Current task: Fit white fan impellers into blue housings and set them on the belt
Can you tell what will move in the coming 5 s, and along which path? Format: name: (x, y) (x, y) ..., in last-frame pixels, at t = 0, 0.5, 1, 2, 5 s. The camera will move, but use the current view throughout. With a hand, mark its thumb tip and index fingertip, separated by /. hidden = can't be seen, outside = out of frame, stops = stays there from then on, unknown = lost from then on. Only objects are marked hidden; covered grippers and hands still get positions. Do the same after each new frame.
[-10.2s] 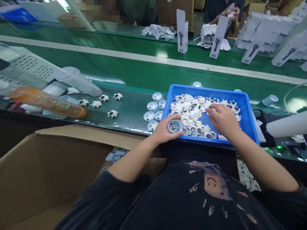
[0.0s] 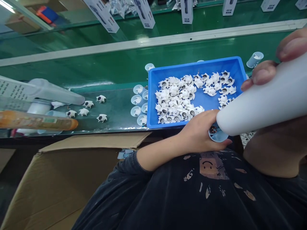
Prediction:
light blue fan housing: (218, 132) (216, 133) (153, 118) (178, 117) (142, 70)
left hand: (230, 141)/(229, 119) (222, 148)/(222, 118) (154, 123)/(138, 104) (173, 129)/(166, 111) unknown

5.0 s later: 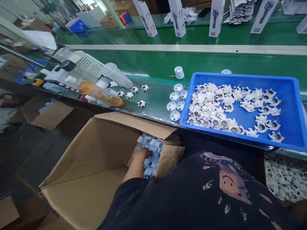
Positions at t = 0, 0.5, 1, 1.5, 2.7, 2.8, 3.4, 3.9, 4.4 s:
light blue fan housing: hidden (126, 137) (215, 128) (250, 154) (181, 119) (182, 119) (187, 121) (190, 124) (199, 128)

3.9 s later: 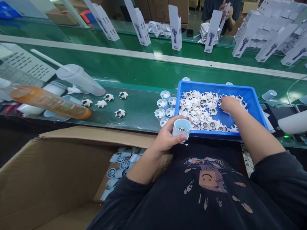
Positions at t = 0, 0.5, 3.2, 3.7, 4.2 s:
white tube-shaped dispenser: (294, 123) hidden hidden hidden (280, 123)
light blue fan housing: (182, 128) (190, 131) (184, 82) stops
light blue fan housing: hidden hidden (149, 124) (233, 142) (237, 150)
left hand: (188, 138)/(185, 119) (199, 141)/(196, 122) (155, 138)/(145, 112) (231, 150)/(246, 138) (240, 155)/(242, 147)
right hand: (218, 105)/(220, 104) (201, 131)/(198, 126) unknown

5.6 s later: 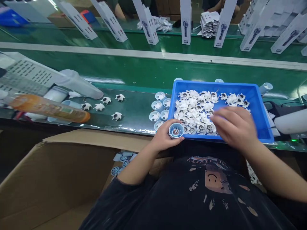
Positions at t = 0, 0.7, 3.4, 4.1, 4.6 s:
white tube-shaped dispenser: (292, 122) hidden (282, 115) (289, 120) (296, 123)
light blue fan housing: (176, 131) (160, 131) (161, 86) stops
light blue fan housing: hidden hidden (214, 147) (234, 157) (172, 137)
left hand: (183, 137)/(180, 124) (173, 140)/(169, 119) (218, 157)/(224, 136) (245, 173)/(245, 150) (184, 144)/(179, 126)
right hand: (210, 118)/(209, 112) (202, 110)/(200, 107) outside/(269, 88) outside/(258, 116) (226, 110)/(228, 116)

